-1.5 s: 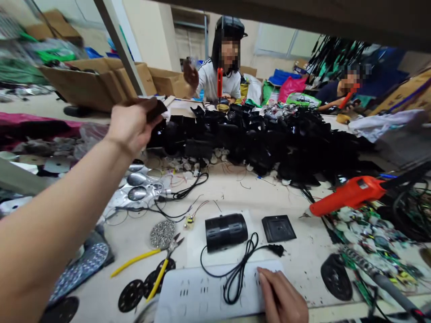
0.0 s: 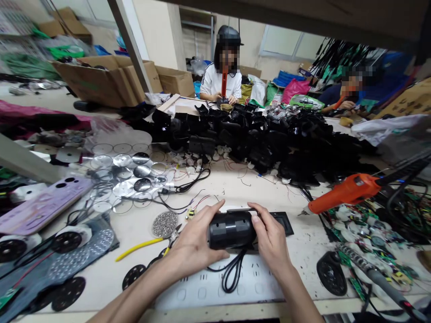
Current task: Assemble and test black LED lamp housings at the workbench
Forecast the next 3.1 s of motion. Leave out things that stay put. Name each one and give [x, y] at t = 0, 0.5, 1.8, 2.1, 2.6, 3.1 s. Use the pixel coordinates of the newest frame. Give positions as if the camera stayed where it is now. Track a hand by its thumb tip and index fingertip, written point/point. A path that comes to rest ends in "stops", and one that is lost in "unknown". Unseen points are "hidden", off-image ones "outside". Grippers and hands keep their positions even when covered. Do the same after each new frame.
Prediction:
black cylindrical lamp housing with power cord: [232, 230] [233, 234] [222, 213] [220, 215] [220, 216] [220, 232]
left hand: [226, 253]/[223, 202] [226, 259]/[228, 209] [221, 219]/[219, 203] [220, 216]/[220, 207] [220, 215]/[219, 207] [229, 257]/[221, 211]
right hand: [256, 215]/[248, 205] [258, 220]/[249, 210] [241, 225]/[235, 214] [233, 226]/[233, 226] [235, 224]/[234, 223] [226, 244]/[223, 209]

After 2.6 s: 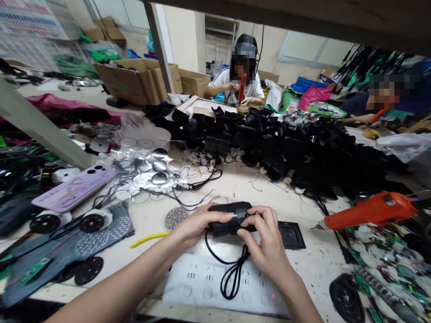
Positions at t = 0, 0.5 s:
black cylindrical lamp housing with power cord: [230, 218] [229, 234]
left hand: [232, 217]/[230, 209] [239, 261]/[233, 213]
right hand: [245, 228]/[244, 227] [235, 247]/[235, 211]

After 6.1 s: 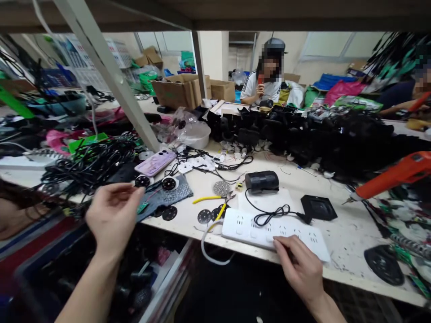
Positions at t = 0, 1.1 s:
left hand: [146, 189]/[137, 188] [188, 186]/[186, 185]
right hand: [280, 243]/[275, 243] [299, 203]/[296, 199]

